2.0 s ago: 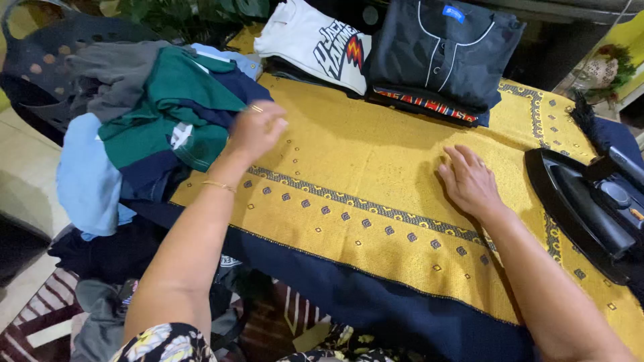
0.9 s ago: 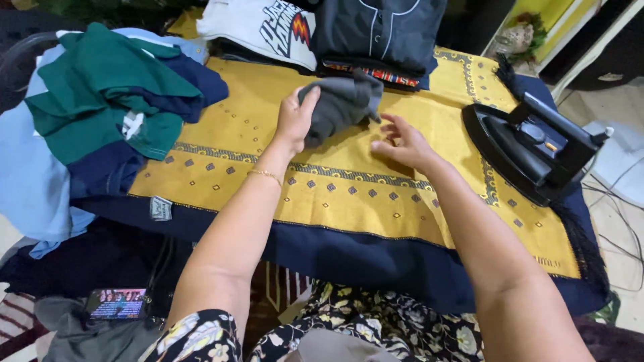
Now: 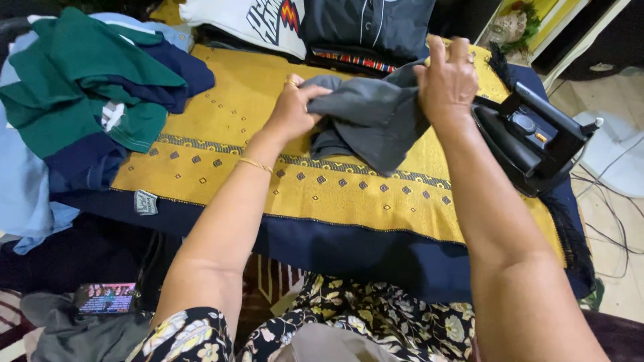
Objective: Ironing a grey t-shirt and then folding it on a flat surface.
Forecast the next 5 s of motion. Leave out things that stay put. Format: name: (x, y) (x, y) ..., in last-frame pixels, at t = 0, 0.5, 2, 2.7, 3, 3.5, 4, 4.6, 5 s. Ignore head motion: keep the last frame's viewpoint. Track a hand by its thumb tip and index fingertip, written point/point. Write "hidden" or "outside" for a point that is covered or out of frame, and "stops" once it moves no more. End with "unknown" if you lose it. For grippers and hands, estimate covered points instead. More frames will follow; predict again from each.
grey t-shirt: (370, 119) (377, 99) (326, 124) (325, 122) (316, 116) (333, 114) (348, 54) (330, 116) (325, 128)
left hand: (323, 113)/(329, 90) (341, 103)/(310, 53) (227, 60)/(210, 51) (197, 62)/(198, 55) (159, 28)/(168, 21) (230, 128)/(227, 89) outside (197, 142)/(202, 133) (225, 96)/(212, 89)
right hand: (411, 68)/(428, 48) (441, 89)/(432, 75) (428, 109)/(424, 100) (459, 132)/(451, 124) (418, 132)/(424, 125) (450, 154)/(456, 131) (503, 57)/(520, 9) (455, 185)/(456, 169) (452, 137)/(451, 113)

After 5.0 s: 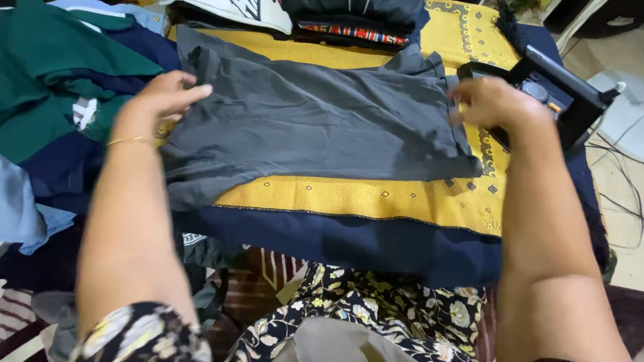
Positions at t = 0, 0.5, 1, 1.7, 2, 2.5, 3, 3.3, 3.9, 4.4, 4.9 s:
grey t-shirt: (317, 121) (325, 142) (328, 120) (332, 122) (329, 117) (340, 116) (336, 108) stops
left hand: (209, 93)/(196, 86) (222, 65)/(200, 75) (180, 21)/(187, 3) (266, 71)/(258, 61) (272, 87)/(263, 65) (307, 89)/(298, 71) (309, 101)/(300, 76) (326, 107)/(320, 87) (361, 120)/(357, 96) stops
right hand: (455, 121)/(452, 95) (407, 77)/(422, 80) (499, 21)/(499, 16) (440, 65)/(473, 26) (391, 118)/(405, 91) (414, 121)/(428, 101) (437, 142)/(450, 117) (475, 137)/(491, 151) (457, 192)/(485, 193) (472, 186)/(486, 186) (499, 156)/(494, 154)

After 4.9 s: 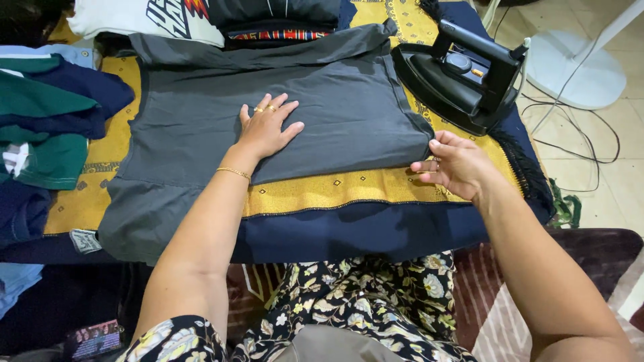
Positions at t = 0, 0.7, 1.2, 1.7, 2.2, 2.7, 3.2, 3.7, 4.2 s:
grey t-shirt: (267, 116) (271, 119) (269, 120) (274, 119) (271, 123) (278, 120) (278, 126) (277, 126) (269, 121)
left hand: (301, 128)/(295, 105) (299, 126)/(293, 103) (299, 127)/(294, 104) (286, 133)/(274, 99) (214, 127)/(197, 103) (281, 119)/(272, 92) (263, 106)/(249, 86) (247, 103)/(227, 81) (260, 132)/(250, 103)
right hand: (430, 140)/(426, 139) (429, 157)/(430, 154) (433, 163)/(439, 146) (334, 137)/(335, 110) (357, 117)/(372, 94) (333, 103)/(334, 84) (316, 98)/(325, 79) (341, 84)/(354, 65) (322, 139)/(327, 108)

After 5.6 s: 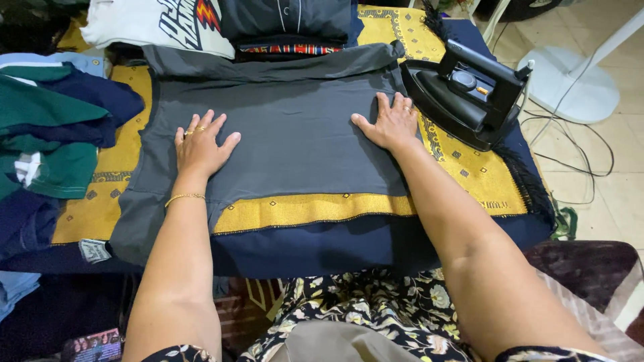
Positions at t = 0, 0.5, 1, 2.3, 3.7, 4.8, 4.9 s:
black clothes iron: (465, 93) (466, 91) (446, 76) (406, 110) (376, 108) (315, 104) (309, 110)
left hand: (239, 137)/(224, 117) (239, 139)/(225, 118) (241, 138)/(226, 117) (240, 139)/(225, 117) (239, 139)/(224, 117) (221, 134)/(214, 116) (219, 133)/(213, 116)
right hand: (352, 120)/(380, 92) (443, 73)/(480, 53) (412, 57)/(448, 27) (385, 78)/(414, 67) (351, 91)/(375, 75) (288, 92)/(311, 68) (285, 99)/(306, 75)

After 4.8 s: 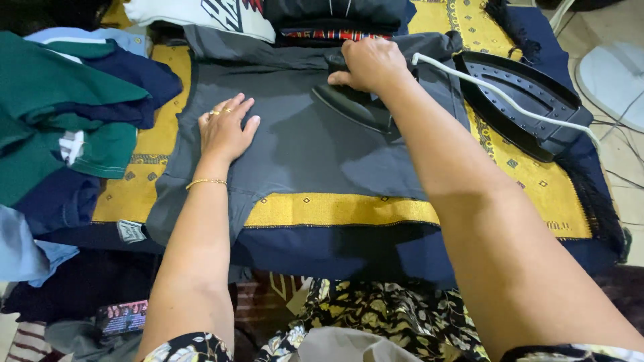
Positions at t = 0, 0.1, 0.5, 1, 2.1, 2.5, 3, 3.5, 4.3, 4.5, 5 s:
black clothes iron: (362, 96) (356, 102) (344, 99) (327, 105) (309, 108) (300, 107) (315, 115) (333, 120) (385, 104) (382, 111) (381, 105)
left hand: (256, 120)/(250, 101) (254, 119)/(249, 101) (238, 117)/(234, 101) (236, 118)/(232, 101) (197, 124)/(195, 112) (200, 129)/(198, 116) (199, 130)/(197, 118) (200, 128)/(197, 117) (213, 126)/(202, 115) stops
right hand: (329, 80)/(355, 56) (325, 87)/(349, 64) (311, 86)/(336, 62) (295, 94)/(316, 67) (273, 103)/(294, 77) (265, 97)/(288, 73) (279, 108)/(300, 86) (298, 111)/(321, 86) (353, 82)/(382, 63) (354, 90)/(381, 68) (351, 88)/(378, 71)

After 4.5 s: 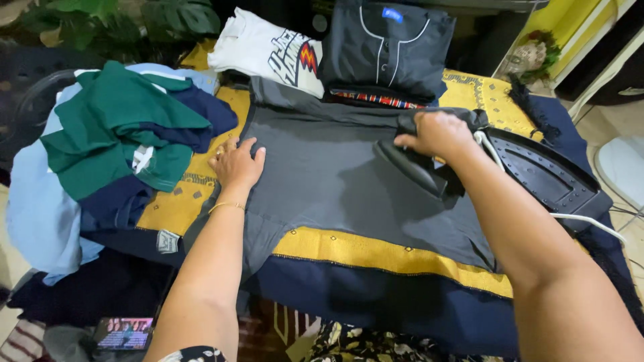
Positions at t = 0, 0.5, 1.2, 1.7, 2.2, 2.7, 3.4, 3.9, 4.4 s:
grey t-shirt: (340, 171) (340, 171) (340, 171) (340, 171) (337, 179) (328, 185) (328, 183) (329, 181) (312, 171)
black clothes iron: (421, 161) (420, 156) (418, 160) (381, 154) (353, 151) (332, 153) (319, 141) (336, 142) (302, 127)
left hand: (262, 152)/(253, 140) (259, 153)/(251, 142) (262, 151)/(254, 140) (260, 150)/(244, 135) (244, 150)/(231, 153) (229, 152)/(218, 130) (254, 139)/(243, 144) (244, 122)/(243, 119) (242, 140)/(224, 150)
right hand: (397, 139)/(423, 124) (395, 137)/(421, 125) (397, 140)/(424, 127) (355, 143)/(377, 126) (328, 140)/(350, 120) (304, 146)/(325, 123) (291, 126)/(312, 105) (308, 127)/(330, 110) (276, 112)/(297, 95)

